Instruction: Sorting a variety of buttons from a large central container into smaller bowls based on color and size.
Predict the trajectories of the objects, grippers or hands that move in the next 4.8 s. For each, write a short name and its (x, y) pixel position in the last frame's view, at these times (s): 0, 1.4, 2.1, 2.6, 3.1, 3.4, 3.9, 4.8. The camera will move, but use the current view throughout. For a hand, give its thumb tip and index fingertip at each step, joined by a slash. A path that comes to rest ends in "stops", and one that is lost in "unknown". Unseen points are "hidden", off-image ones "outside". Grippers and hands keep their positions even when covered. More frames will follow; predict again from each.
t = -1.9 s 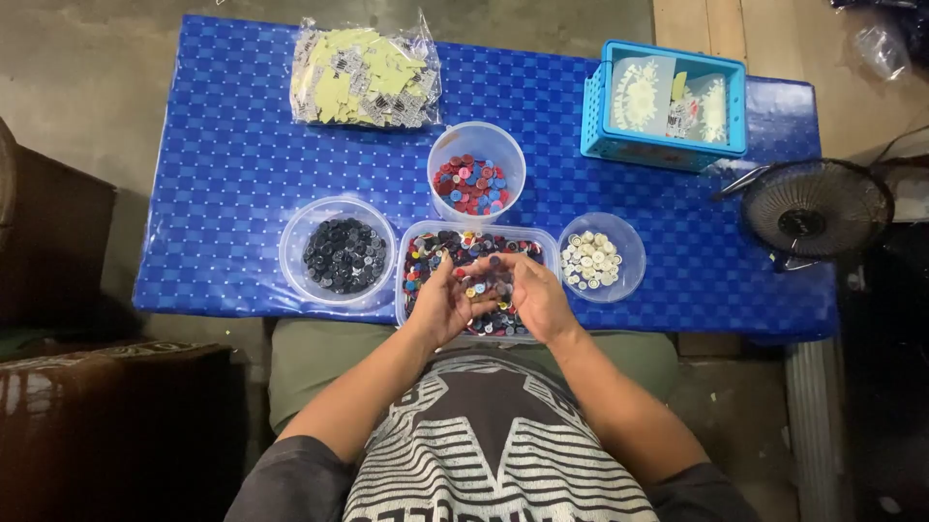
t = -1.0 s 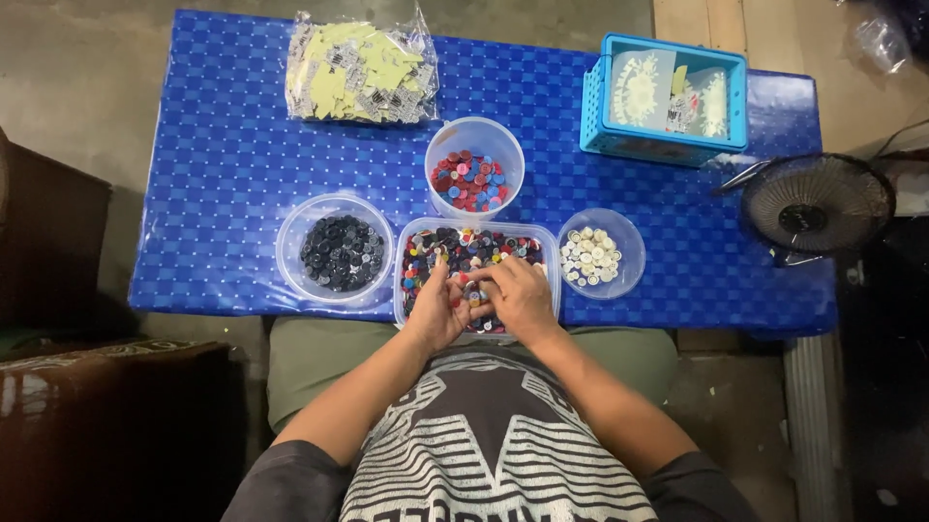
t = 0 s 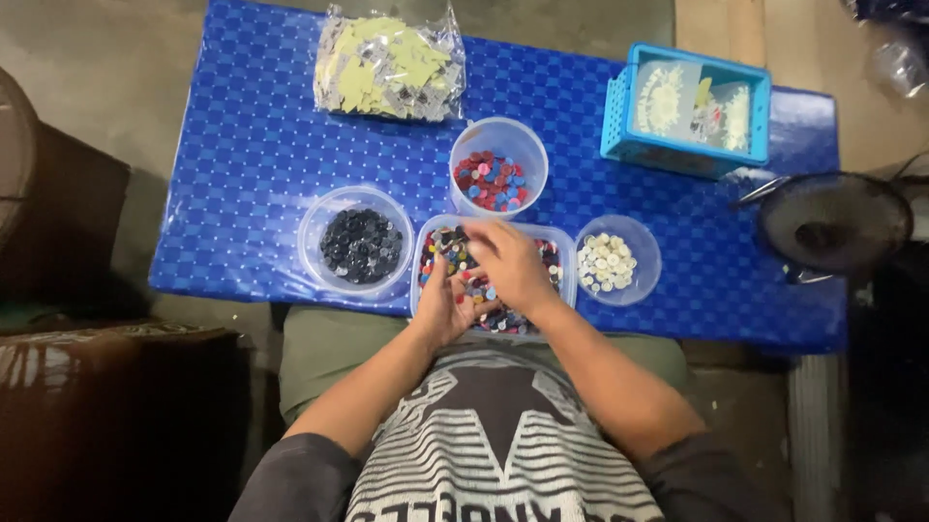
left hand: (432, 251)/(487, 266) (450, 264)/(496, 281) (444, 263)/(491, 280) (442, 255)/(497, 272) (443, 256)/(500, 274) (439, 254)/(494, 271) (445, 257)/(499, 273) (429, 259)/(484, 268)
right hand: (466, 242)/(462, 229) (521, 259)/(521, 262) (507, 269)/(509, 271) (486, 285)/(487, 279) (491, 283)/(494, 284) (465, 268)/(465, 264) (469, 272)/(479, 271) (443, 264)/(451, 263)

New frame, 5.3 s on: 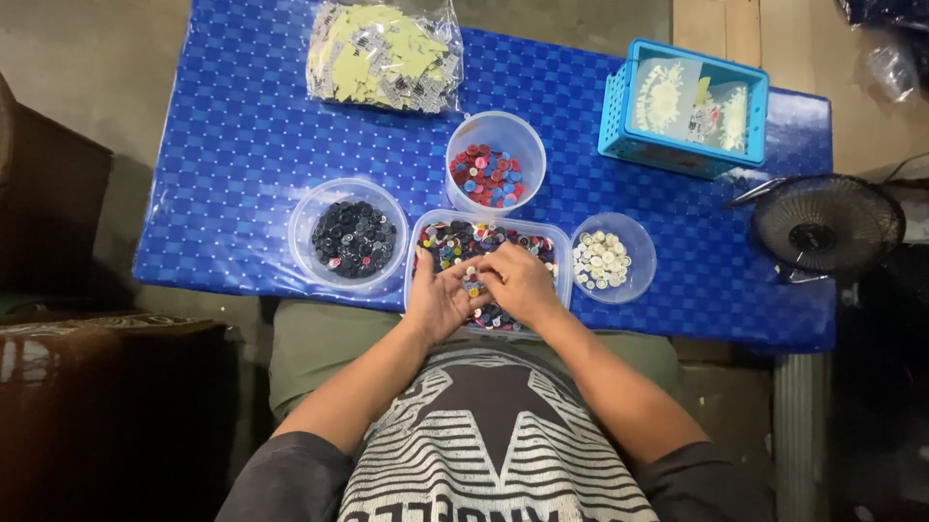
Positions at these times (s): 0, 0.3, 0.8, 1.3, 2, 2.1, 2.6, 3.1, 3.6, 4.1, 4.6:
left hand: (413, 248)/(483, 257) (413, 248)/(483, 259) (414, 249)/(482, 260) (413, 250)/(480, 262) (466, 280)/(481, 287) (473, 281)/(489, 283) (470, 280)/(480, 283) (444, 316)/(446, 318) (451, 342)/(444, 343) (515, 299)/(505, 301) (507, 264)/(514, 286)
right hand: (480, 273)/(479, 270) (485, 274)/(488, 272) (509, 259)/(516, 265) (473, 264)/(470, 259) (417, 253)/(411, 251) (386, 255)/(381, 253) (356, 262)/(360, 253) (384, 240)/(382, 234) (381, 239)/(383, 243) (409, 261)/(409, 261) (408, 274)/(406, 278)

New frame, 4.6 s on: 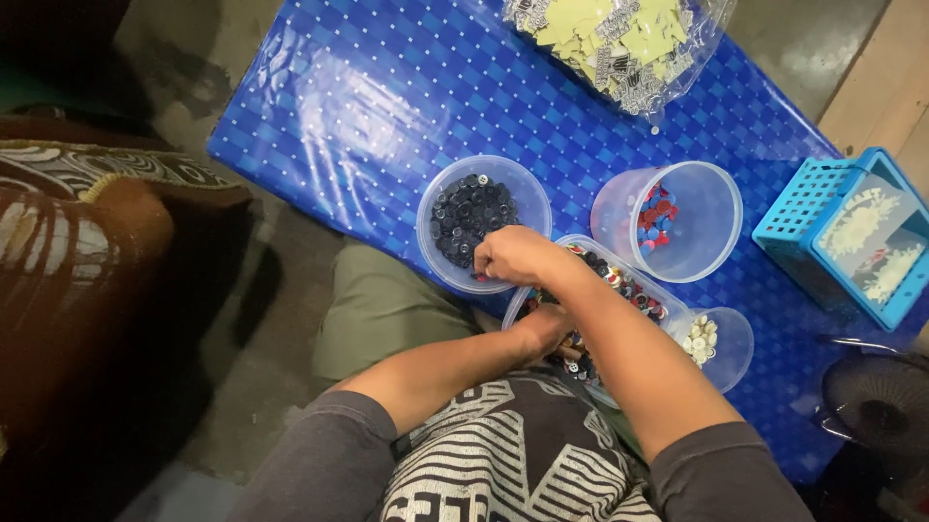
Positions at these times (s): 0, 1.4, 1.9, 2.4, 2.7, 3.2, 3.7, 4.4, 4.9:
handful of mixed buttons: hidden hidden hidden (599, 339) (588, 343) (582, 332) (581, 330) (572, 339) (575, 341)
left hand: (593, 309)/(587, 331) (574, 329)/(584, 309) (592, 283)/(600, 302) (565, 285)/(620, 315) (570, 292)/(609, 324) (571, 283)/(602, 308) (569, 280)/(603, 310) (589, 317)/(595, 316) (587, 326)/(604, 322)
right hand: (490, 273)/(485, 274) (467, 278)/(469, 275) (694, 251)/(700, 234) (631, 369)/(638, 361) (623, 360)/(625, 354) (627, 363)/(633, 358) (624, 362)/(627, 354) (635, 347)/(636, 354) (630, 350)/(625, 342)

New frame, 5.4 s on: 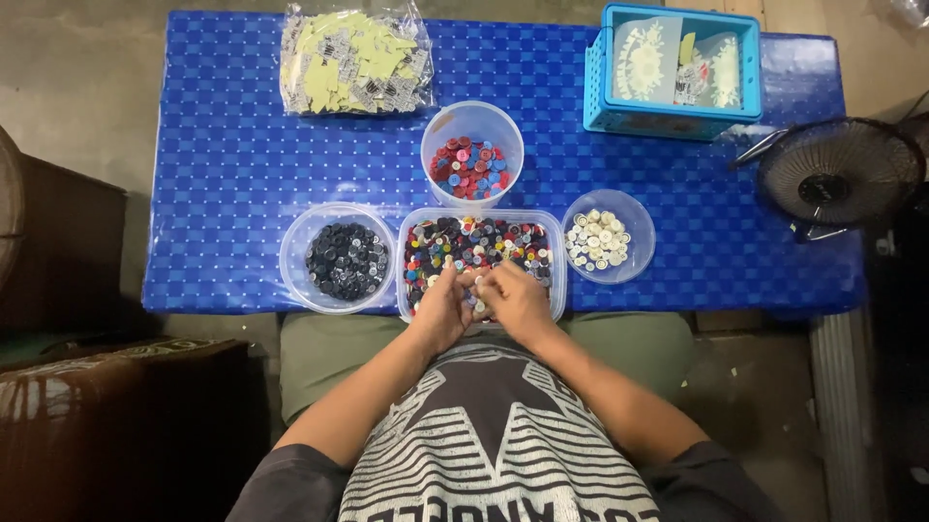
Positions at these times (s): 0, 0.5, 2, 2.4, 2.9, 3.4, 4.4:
left hand: (451, 261)/(489, 268) (463, 264)/(462, 252) (456, 289)/(439, 278) (480, 317)/(458, 290) (480, 278)/(467, 273) (459, 272)/(459, 262) (481, 294)/(469, 279)
right hand: (478, 286)/(484, 288) (516, 269)/(518, 263) (513, 289)/(525, 276) (500, 289)/(517, 277) (519, 269)/(515, 262) (519, 281)/(513, 255) (494, 288)/(490, 275)

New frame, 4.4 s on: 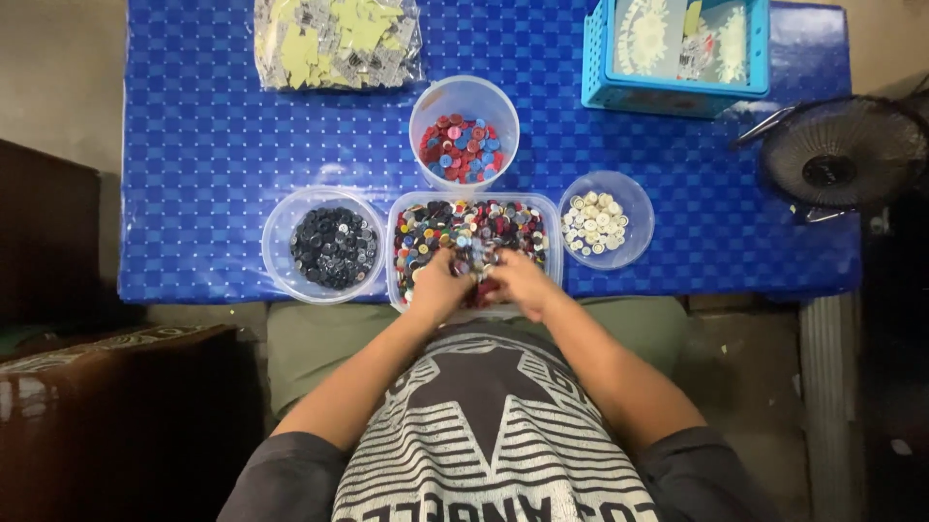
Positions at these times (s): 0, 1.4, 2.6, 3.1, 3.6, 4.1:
dark red button: hidden hidden (479, 267) (480, 277) (456, 192) hidden
left hand: (474, 281)/(461, 266) (439, 256)/(442, 241) (481, 271)/(480, 263) (484, 282)/(481, 276) (480, 217)/(474, 214) (486, 291)/(486, 290)
right hand: (487, 275)/(483, 261) (515, 273)/(509, 253) (487, 262)/(484, 267) (489, 274)/(483, 277) (494, 282)/(488, 266) (510, 277)/(503, 268)

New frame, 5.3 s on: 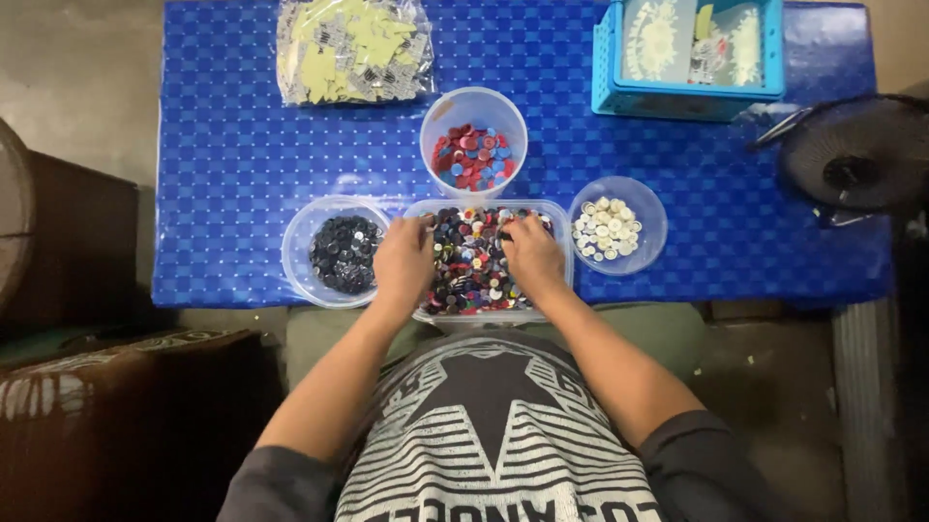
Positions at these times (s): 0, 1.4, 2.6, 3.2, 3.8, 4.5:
black button: hidden hidden hidden (478, 242) (483, 282) hidden
left hand: (434, 238)/(432, 226) (451, 260)/(453, 248) (478, 253)/(472, 249) (473, 256)/(468, 243) (474, 284)/(474, 275) (419, 262)/(418, 250)
right hand: (504, 241)/(507, 234) (502, 240)/(498, 233) (524, 259)/(528, 260) (519, 265)/(525, 263) (496, 278)/(492, 273) (475, 292)/(456, 284)

